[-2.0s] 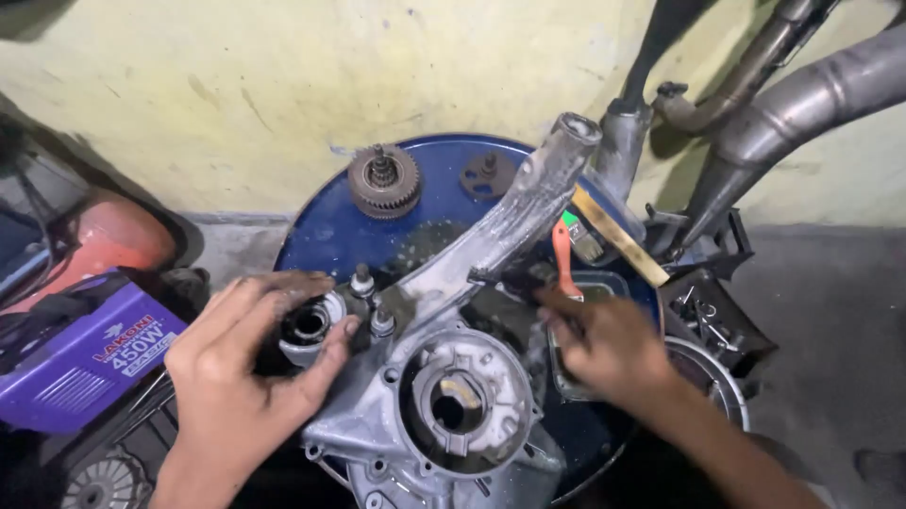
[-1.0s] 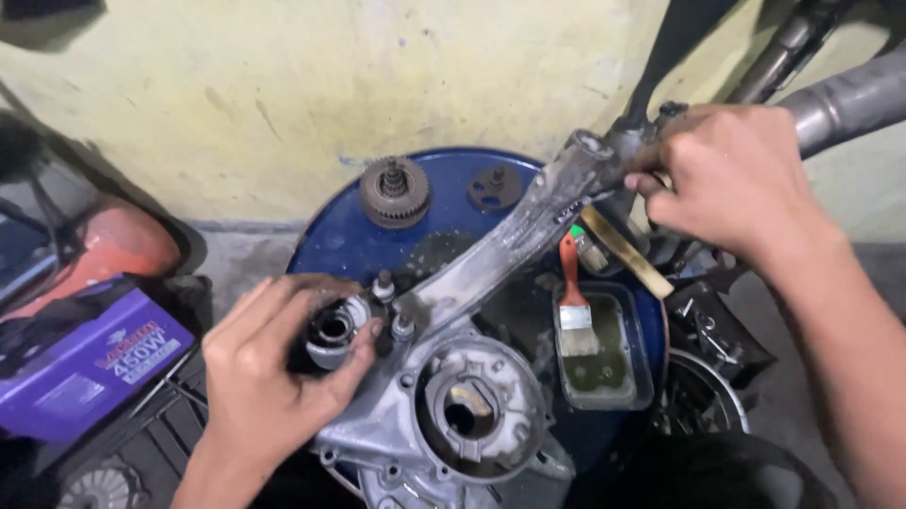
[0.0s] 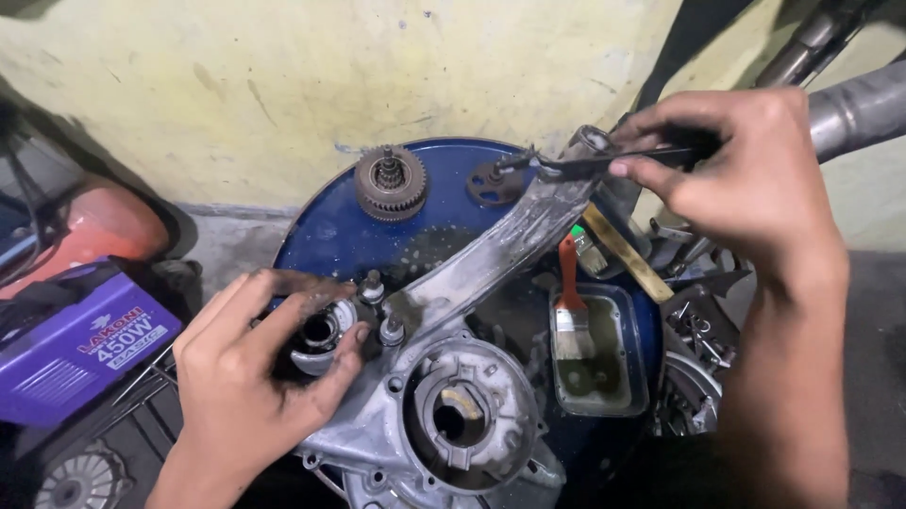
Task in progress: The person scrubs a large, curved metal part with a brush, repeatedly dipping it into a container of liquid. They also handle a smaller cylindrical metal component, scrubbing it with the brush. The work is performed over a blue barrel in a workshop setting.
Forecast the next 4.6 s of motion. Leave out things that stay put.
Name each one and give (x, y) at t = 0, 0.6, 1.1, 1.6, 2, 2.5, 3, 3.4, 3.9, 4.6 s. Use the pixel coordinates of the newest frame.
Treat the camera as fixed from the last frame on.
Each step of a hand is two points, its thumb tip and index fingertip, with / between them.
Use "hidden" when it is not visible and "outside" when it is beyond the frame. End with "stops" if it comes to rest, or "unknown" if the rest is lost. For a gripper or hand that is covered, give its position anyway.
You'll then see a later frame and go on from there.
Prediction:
curved aluminium engine casing: (428, 325) (424, 328) (418, 330) (408, 330) (412, 324) (417, 326) stops
small black scrubbing brush: (612, 164) (581, 167) (545, 205) (544, 219) (547, 189) (528, 215) (533, 214) (501, 246) (522, 261) (572, 191)
right hand: (614, 168)/(620, 133) (616, 156)/(606, 128) (555, 217)/(572, 203) (551, 199)/(566, 203) (572, 167)/(573, 174) (517, 205)/(543, 185) (530, 201)/(580, 223) (511, 241)/(517, 216) (542, 269)/(529, 251) (604, 252)/(571, 198)

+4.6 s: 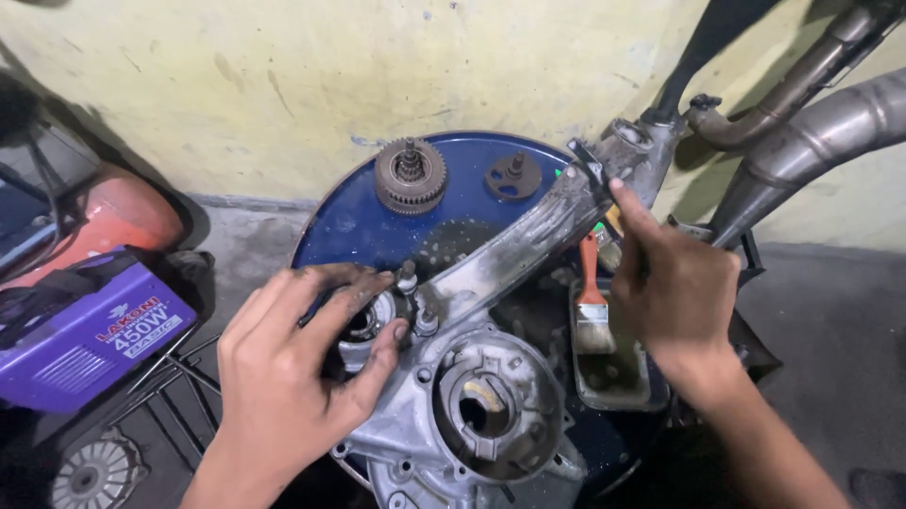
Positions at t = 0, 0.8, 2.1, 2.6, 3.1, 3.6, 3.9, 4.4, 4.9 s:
curved aluminium engine casing: (459, 320) (455, 318) (480, 314) (468, 304) stops
small black scrubbing brush: (600, 184) (576, 199) (696, 267) (693, 313) (660, 293) (648, 271) (651, 274) (676, 258) (652, 262)
left hand: (395, 318)/(387, 284) (395, 322)/(387, 283) (395, 290)/(360, 265) (383, 225)/(367, 221) (395, 244)/(377, 241) (404, 253)/(378, 239) (398, 251)/(372, 240) (398, 255)/(365, 242) (395, 254)/(359, 245)
right hand: (631, 245)/(599, 191) (592, 262)/(574, 195) (675, 273)/(675, 265) (687, 322)/(681, 317) (663, 306)/(668, 296) (651, 284)/(643, 269) (652, 279)/(644, 268) (663, 262)/(672, 247) (642, 271)/(656, 269)

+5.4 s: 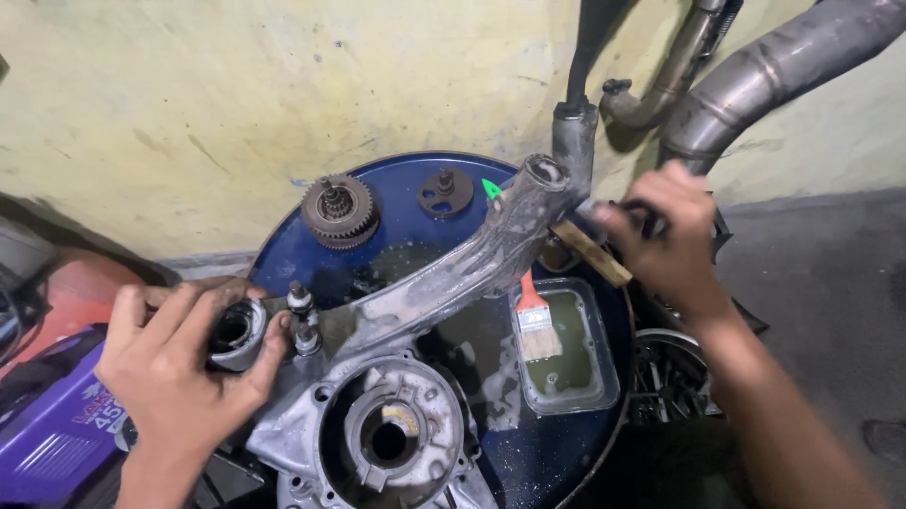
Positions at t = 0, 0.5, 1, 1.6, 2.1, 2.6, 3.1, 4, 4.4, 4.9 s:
small black scrubbing brush: (612, 215) (545, 241) (548, 270) (552, 295) (513, 296) (501, 304) (647, 314) (602, 237) (553, 261) (562, 261)
right hand: (597, 212)/(624, 228) (530, 248)/(562, 260) (530, 281)/(532, 278) (554, 303)/(539, 298) (516, 304)/(531, 299) (501, 315)/(528, 310) (638, 314)/(633, 317) (601, 244)/(594, 231) (576, 290)/(542, 281) (578, 274)/(554, 263)

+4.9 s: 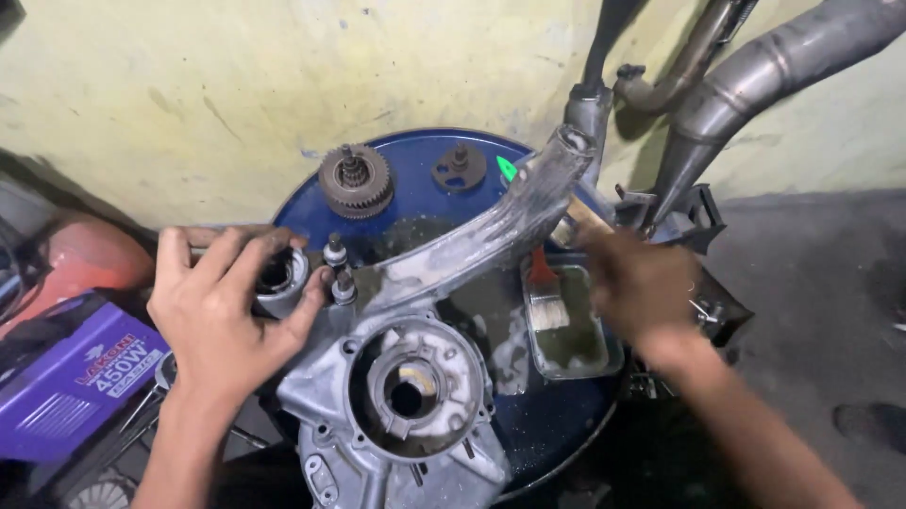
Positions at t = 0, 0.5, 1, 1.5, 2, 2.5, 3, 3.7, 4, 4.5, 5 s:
small black scrubbing brush: (583, 233) (598, 235) (599, 238) (564, 253) (559, 258) (531, 268) (515, 277) (524, 273) (524, 284) (555, 271) (542, 266)
right hand: (597, 246)/(576, 235) (615, 235)/(597, 243) (603, 249)/(597, 243) (565, 270)/(556, 255) (565, 274)/(566, 262) (529, 272)/(537, 272) (512, 284)/(525, 285) (538, 278)/(537, 267) (538, 293)/(535, 275) (565, 280)/(574, 280) (552, 273)/(559, 273)

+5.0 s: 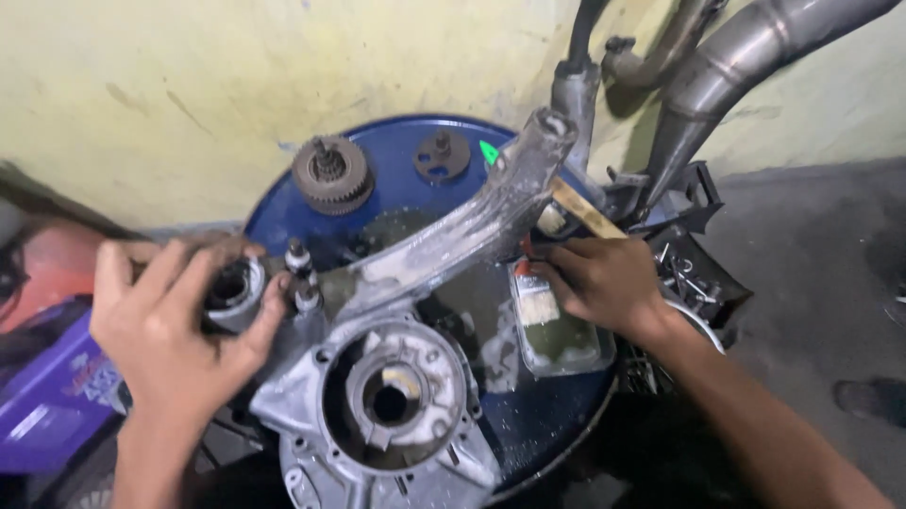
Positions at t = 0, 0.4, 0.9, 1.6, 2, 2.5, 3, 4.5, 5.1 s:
curved aluminium engine casing: (368, 307) (372, 305) (373, 307) (373, 308) (375, 304) (374, 305) (372, 305) (336, 317) (335, 317)
small black scrubbing brush: (527, 257) (546, 239) (556, 230) (556, 231) (563, 202) (545, 214) (524, 231) (470, 222) (435, 269)
left hand: (280, 265)/(247, 258) (276, 266)/(246, 256) (276, 262)/(251, 256) (277, 266)/(248, 257) (280, 267)/(245, 256) (277, 267)/(245, 255) (275, 263)/(248, 256) (271, 277)/(242, 257) (273, 283)/(252, 255)
right hand: (538, 265)/(545, 264) (545, 245)/(548, 250) (556, 238)/(573, 256) (559, 242)/(544, 251) (573, 208)/(573, 229) (556, 242)/(538, 224) (557, 270)/(530, 239) (506, 257)/(482, 226) (458, 286)/(442, 267)

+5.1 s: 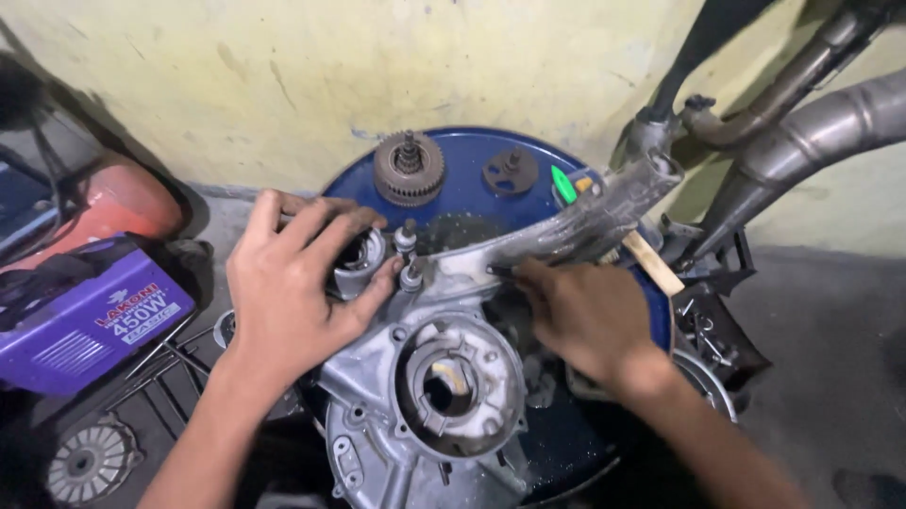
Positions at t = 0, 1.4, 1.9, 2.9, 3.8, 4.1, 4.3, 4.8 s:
curved aluminium engine casing: (443, 296) (456, 288) (459, 290) stops
small black scrubbing brush: (510, 271) (513, 301) (526, 292) (622, 309) (629, 251) hidden hidden hidden
wooden-handled wire brush: (646, 257) (646, 257) (646, 257) (646, 257) (646, 257) (645, 235) (643, 233) (648, 218)
left hand: (395, 253)/(378, 224) (398, 234)/(379, 219) (396, 243)/(379, 219) stops
right hand: (531, 291)/(515, 271) (512, 313)/(495, 304) (531, 309)/(517, 292) (642, 318)/(630, 314) (646, 281)/(623, 267) (646, 243)/(652, 233) (640, 255)/(650, 229) (666, 252)/(662, 231)

